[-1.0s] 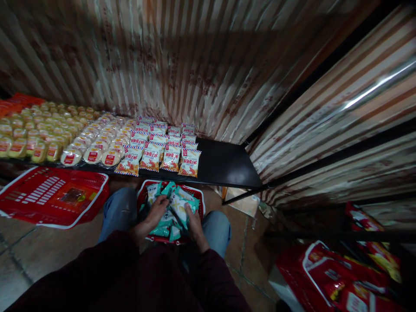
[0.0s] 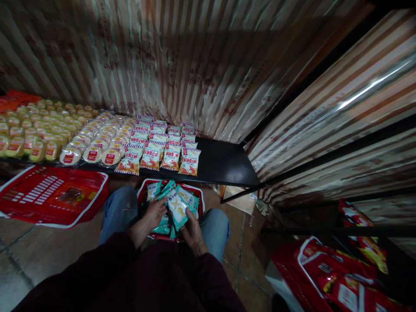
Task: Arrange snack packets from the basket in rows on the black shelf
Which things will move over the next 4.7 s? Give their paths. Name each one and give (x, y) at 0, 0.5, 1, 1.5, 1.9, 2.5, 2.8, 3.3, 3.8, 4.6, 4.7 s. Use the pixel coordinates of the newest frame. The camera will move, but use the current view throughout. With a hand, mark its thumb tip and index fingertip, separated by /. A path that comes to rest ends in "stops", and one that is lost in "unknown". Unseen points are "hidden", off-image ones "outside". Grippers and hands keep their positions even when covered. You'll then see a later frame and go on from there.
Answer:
teal and white snack packet: (178, 209) (174, 214) (174, 212) (173, 213) (170, 207) (172, 201) (166, 203) (164, 207) (169, 205) (174, 204) (173, 204)
left hand: (168, 197)/(166, 196) (176, 198)/(172, 196) (175, 205)/(171, 202) (173, 202)/(170, 206) (168, 197)/(167, 201) (175, 205)/(173, 199) (171, 202)/(170, 200) (166, 198)/(171, 199) (169, 197)/(175, 198) (169, 202)/(168, 197) (169, 201)/(166, 196)
right hand: (189, 207)/(179, 203) (179, 203)/(177, 200) (182, 200)/(179, 201) (181, 200)/(179, 204) (173, 208)/(174, 201) (171, 212)/(178, 196) (168, 215)/(169, 202) (173, 213)/(171, 204) (178, 214)/(176, 204) unknown

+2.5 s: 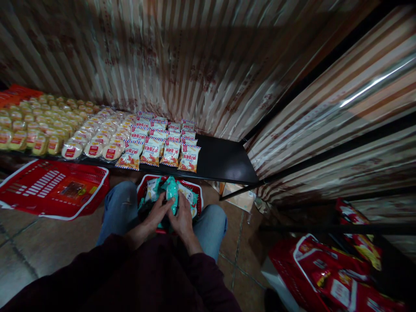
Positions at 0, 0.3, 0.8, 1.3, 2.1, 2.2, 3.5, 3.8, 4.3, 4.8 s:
teal and white snack packet: (172, 196) (165, 197) (164, 201) (169, 200) (173, 199) (172, 199) (183, 199) (185, 197) (184, 185) (184, 188)
left hand: (174, 199)/(173, 194) (170, 197)/(169, 195) (165, 193)/(170, 194) (168, 192)/(175, 193) (168, 196)/(167, 192) (168, 196)/(166, 191) (181, 197)/(176, 192) (184, 196)/(179, 192) (185, 182)/(181, 180) (185, 183)/(182, 185)
right hand: (170, 206)/(177, 191) (167, 209)/(169, 197) (172, 207)/(170, 199) (177, 208)/(175, 199) unknown

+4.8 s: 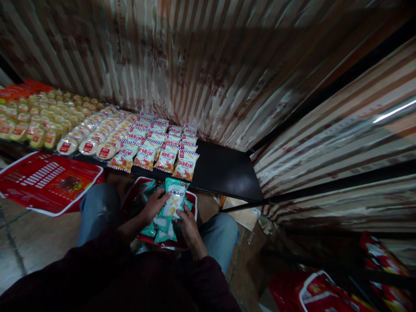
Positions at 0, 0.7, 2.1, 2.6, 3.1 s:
teal and white snack packet: (174, 198) (177, 202) (209, 179) (211, 169) (212, 160)
left hand: (173, 193)/(172, 194) (177, 193)/(176, 195) (203, 184)/(203, 174) (206, 177)/(207, 167) (208, 172)/(206, 161)
right hand: (178, 209)/(178, 201) (183, 201)/(178, 200) (217, 179)/(209, 184) (218, 170)/(213, 172) (217, 163)/(217, 162)

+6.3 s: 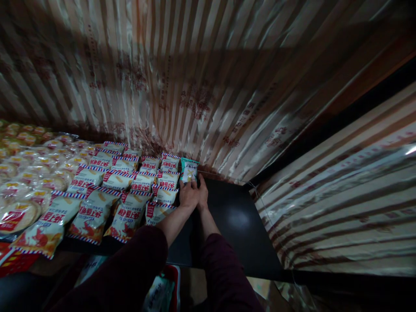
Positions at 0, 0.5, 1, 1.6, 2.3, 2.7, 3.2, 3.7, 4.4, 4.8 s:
white and orange snack packet with striped edges: (49, 224) (49, 224) (49, 224) (49, 224) (55, 211) (56, 210) (63, 200) (63, 199) (56, 207) (56, 207)
left hand: (199, 184)/(196, 179) (198, 197)/(202, 196) (187, 268)/(198, 242) (145, 269)/(155, 240) (58, 232)/(51, 212) (59, 229)/(49, 210) (66, 211)/(55, 194) (68, 218)/(64, 199) (87, 283)/(93, 264) outside

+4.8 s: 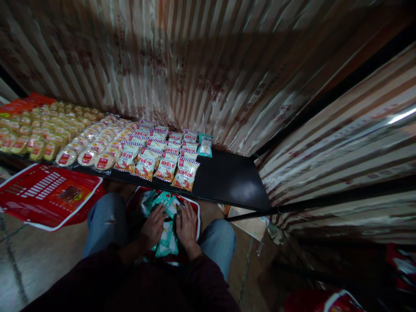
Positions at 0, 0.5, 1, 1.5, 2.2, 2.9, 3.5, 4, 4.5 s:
teal and white snack packet: (172, 206) (173, 210) (175, 211) (177, 214) (178, 217) (181, 218) (181, 217) (173, 214) (171, 228)
left hand: (161, 224)/(169, 216) (165, 225)/(169, 215) (169, 214)/(170, 206) (167, 202)/(170, 198) (173, 207)/(172, 206) (175, 206)/(173, 203) (177, 209)/(174, 206) (169, 211)/(172, 212) (166, 221)/(167, 214)
right hand: (180, 216)/(179, 205) (179, 215)/(181, 206) (172, 219)/(177, 207) (180, 212)/(179, 203) (183, 212)/(178, 210) (187, 211)/(183, 209) (186, 213)/(182, 211) (178, 222)/(176, 212) (182, 234)/(170, 226)

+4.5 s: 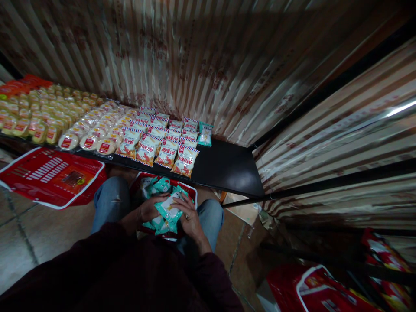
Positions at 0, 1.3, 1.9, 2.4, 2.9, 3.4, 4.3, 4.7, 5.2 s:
teal and white snack packet: (171, 208) (191, 198) (203, 194) (209, 187) (210, 178) (213, 172) (211, 156) (209, 149) (209, 144)
left hand: (167, 202)/(168, 196) (186, 195)/(187, 195) (194, 189)/(195, 193) (202, 181)/(201, 186) (203, 172)/(201, 179) (204, 172)/(204, 167) (208, 170)/(208, 161) (208, 168)/(209, 157) (208, 164)/(210, 155)
right hand: (181, 214)/(171, 206) (193, 205)/(193, 198) (210, 199)/(203, 198) (215, 193)/(208, 193) (217, 184)/(214, 181) (221, 176)/(216, 178) (217, 161)/(214, 161) (216, 153)/(213, 153) (214, 148)/(211, 148)

